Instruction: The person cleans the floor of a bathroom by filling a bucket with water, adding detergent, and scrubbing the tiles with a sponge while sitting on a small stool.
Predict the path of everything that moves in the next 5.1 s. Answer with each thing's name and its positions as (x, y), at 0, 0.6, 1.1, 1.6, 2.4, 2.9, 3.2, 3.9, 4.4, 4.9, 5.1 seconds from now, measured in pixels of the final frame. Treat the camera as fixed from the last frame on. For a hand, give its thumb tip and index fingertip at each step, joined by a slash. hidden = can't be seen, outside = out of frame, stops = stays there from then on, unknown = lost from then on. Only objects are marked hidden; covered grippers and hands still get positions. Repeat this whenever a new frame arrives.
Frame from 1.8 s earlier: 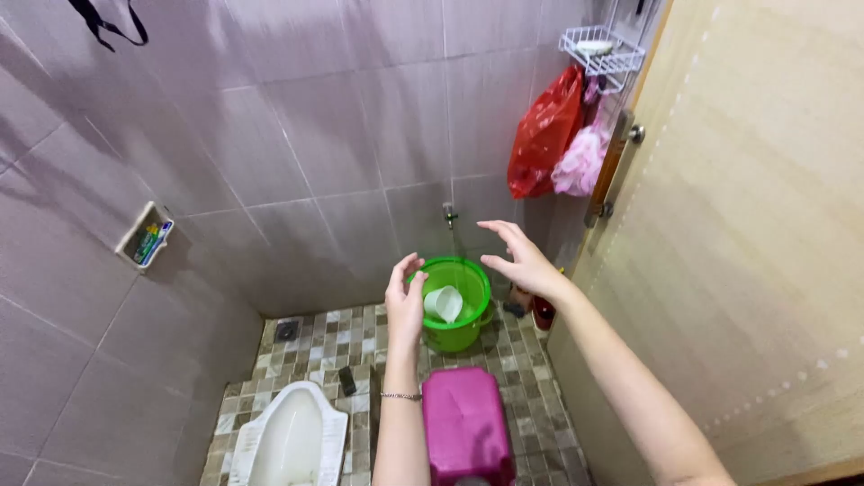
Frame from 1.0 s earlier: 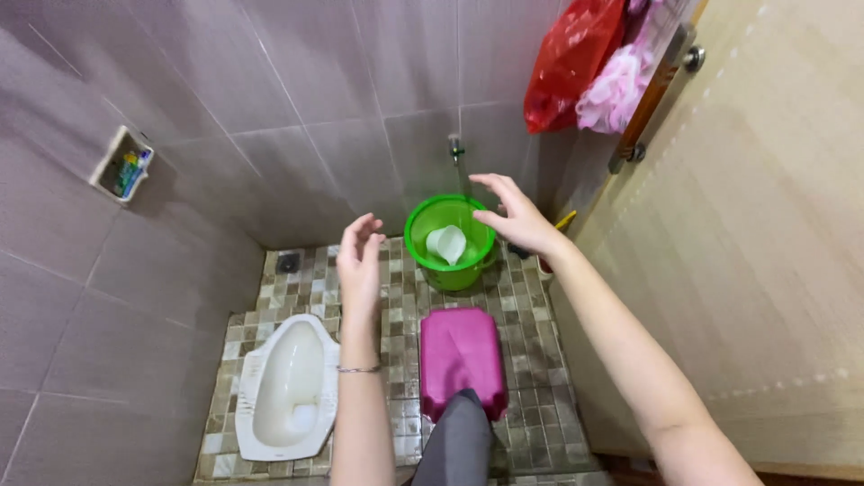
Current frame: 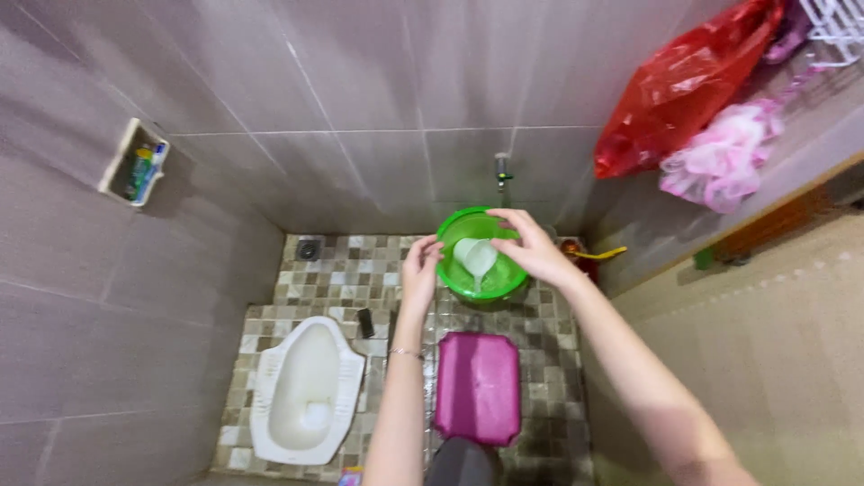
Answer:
left hand: (435, 251)/(435, 237) (441, 236)/(441, 223) (476, 213)/(476, 205) (493, 204)/(493, 195) (485, 200)/(484, 192) (477, 226)/(476, 217) (471, 236)/(470, 227) (439, 268)/(441, 259) (441, 258)/(432, 251) stops
right hand: (492, 241)/(488, 212) (494, 227)/(489, 218) (525, 189)/(527, 194) (509, 175)/(518, 181) (496, 170)/(508, 174) (496, 168)/(503, 177) (494, 166)/(501, 189) (463, 232)/(465, 248) (450, 247)/(449, 248) (449, 243)/(446, 237) (449, 250)/(446, 239)

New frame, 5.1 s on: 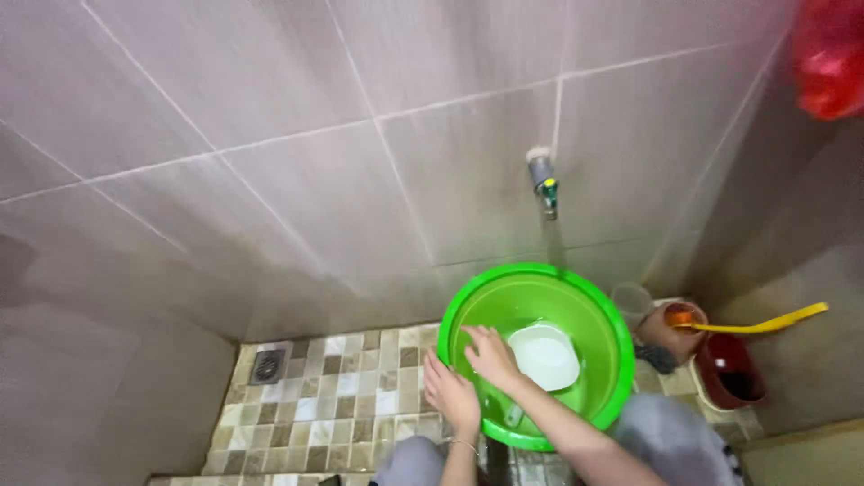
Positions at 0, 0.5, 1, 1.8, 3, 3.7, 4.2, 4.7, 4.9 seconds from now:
green plastic bucket: (536, 355) (536, 355) (522, 354) (492, 353) (363, 365) (290, 375) (249, 384) (234, 378) (228, 376)
white water dipper: (543, 358) (543, 358) (543, 358) (543, 358) (543, 358) (543, 358) (543, 358) (297, 388) (290, 386)
left hand: (450, 374)/(429, 353) (450, 380)/(430, 353) (444, 376)/(425, 355) (408, 391)/(390, 368) (309, 427)/(277, 417) (232, 437)/(204, 428) (179, 442)/(167, 419) (277, 403)/(271, 385) (281, 395)/(261, 390)
right hand: (470, 346)/(461, 326) (550, 338)/(553, 313) (591, 338)/(612, 319) (563, 326)/(571, 317) (412, 365)/(424, 344) (334, 389)/(361, 354) (293, 397)/(321, 365) (285, 371)/(306, 337) (279, 369)/(298, 334)

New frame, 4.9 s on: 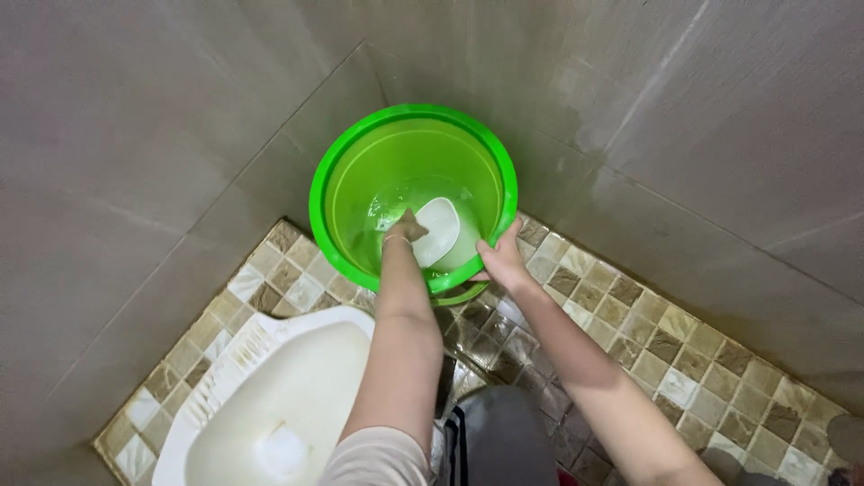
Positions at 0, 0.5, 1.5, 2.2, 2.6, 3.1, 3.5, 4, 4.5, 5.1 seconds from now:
white water dipper: (439, 232) (447, 240) (457, 197) (574, 241) (666, 401) (634, 290) (651, 351) (621, 332) (700, 424) (828, 443)
left hand: (427, 238)/(407, 214) (418, 223)/(420, 223) (418, 195)/(416, 198) (535, 255)/(529, 264) (506, 313)/(493, 279) (470, 312)/(487, 263) (435, 295)/(448, 256) (499, 333)/(487, 284) (645, 382)/(614, 345) (676, 395)/(650, 360)
right hand: (477, 242)/(516, 210) (480, 244)/(517, 211) (487, 250)/(528, 223) (530, 357)/(535, 319) (641, 395)/(643, 388) (625, 344)/(623, 316) (642, 389)/(639, 375) (594, 375)/(598, 352) (682, 440)/(677, 426) (784, 480)/(800, 451)

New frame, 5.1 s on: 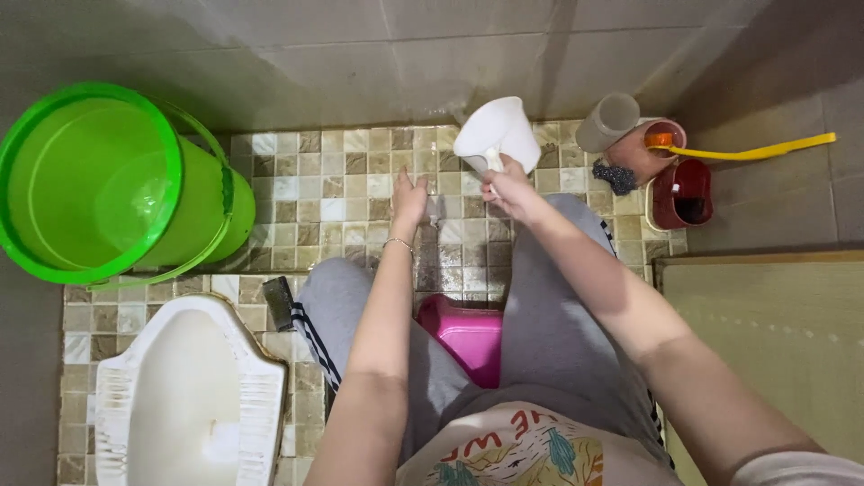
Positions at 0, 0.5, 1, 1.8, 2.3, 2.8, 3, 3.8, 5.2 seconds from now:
white water dipper: (497, 138) (516, 153) (440, 133) (64, 157) (159, 174) (147, 208) (114, 207) (82, 231) outside
dark scouring sponge: (279, 304) (279, 304) (279, 304) (279, 304) (279, 304) (279, 304) (279, 304) (275, 294) (169, 470)
left hand: (424, 177)/(405, 168) (393, 184)/(376, 179) (352, 192)/(337, 182) (170, 260)/(132, 244) (157, 265)/(124, 237) (169, 269)/(118, 239) (165, 268)/(120, 237) (293, 307)/(240, 295) outside/(146, 485)
right hand: (482, 180)/(498, 156) (505, 214)/(508, 191) (442, 184)/(444, 154) (170, 199)/(129, 182) (189, 180)/(185, 177) (151, 182)/(153, 185) (143, 175)/(140, 179) (194, 189)/(172, 185) (53, 438)/(65, 437)

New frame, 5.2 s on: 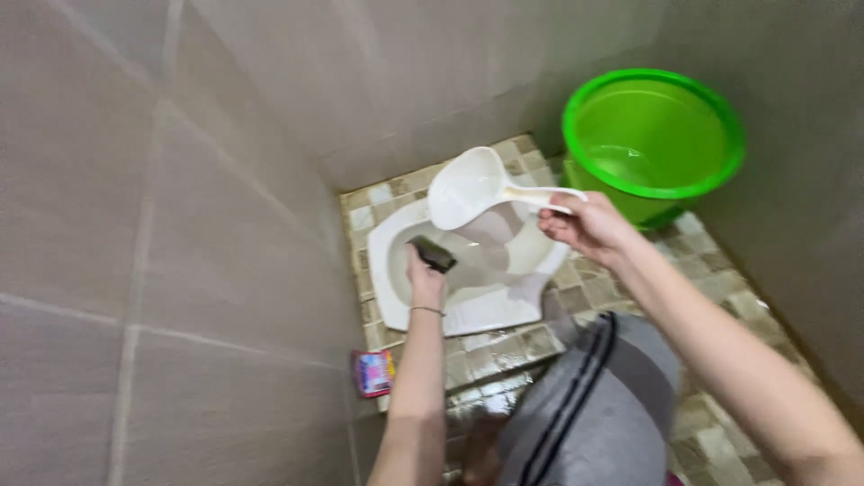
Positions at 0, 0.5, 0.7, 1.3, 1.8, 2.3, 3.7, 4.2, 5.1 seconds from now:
white water dipper: (475, 193) (467, 198) (478, 207) (452, 194) (471, 205) (468, 194) (653, 109) (630, 130) (609, 165)
dark scouring sponge: (432, 252) (429, 236) (426, 232) (435, 244) (433, 241) (438, 245) (493, 216) (513, 210) (474, 244)
left hand: (409, 238)/(418, 241) (411, 214)/(426, 217) (409, 221)/(423, 220) (418, 223)/(432, 223) (421, 232)/(433, 225) (429, 233)/(442, 228) (482, 208)/(496, 204) (501, 201)/(516, 198) (458, 245)/(462, 239)
right hand: (550, 200)/(547, 205) (522, 174)/(520, 184) (525, 179)/(522, 187) (499, 168)/(486, 164) (512, 174)/(494, 171) (508, 178)/(487, 172) (661, 123)/(669, 113) (629, 155)/(641, 140) (507, 241)/(498, 241)

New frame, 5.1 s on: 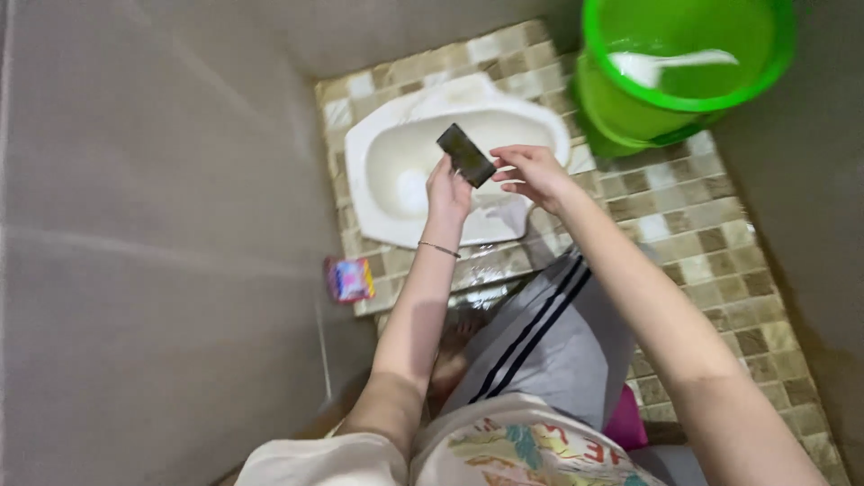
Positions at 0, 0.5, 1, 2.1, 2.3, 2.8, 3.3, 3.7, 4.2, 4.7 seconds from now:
dark scouring sponge: (466, 154) (434, 212) (439, 222) (553, 210) (550, 213) (552, 217) (557, 206) stops
pink detergent sachet: (348, 279) (348, 279) (329, 273) (487, 171) (521, 162) (539, 182) (518, 224) stops
left hand: (448, 154)/(453, 147) (395, 207)/(400, 216) (352, 252)/(356, 255) (472, 168)/(464, 164) (500, 174)/(486, 169) (522, 199)/(514, 186) (505, 226)/(497, 217) (508, 227)/(499, 209) (513, 220)/(513, 211) (516, 225)/(519, 220)
right hand: (502, 153)/(492, 153) (457, 218)/(452, 218) (462, 227)/(459, 226) (555, 222)/(553, 223) (552, 224)/(550, 227) (554, 228)/(563, 224) (533, 239)/(532, 232) (519, 240)/(521, 232) (519, 234)/(518, 233) (522, 224)/(520, 231)

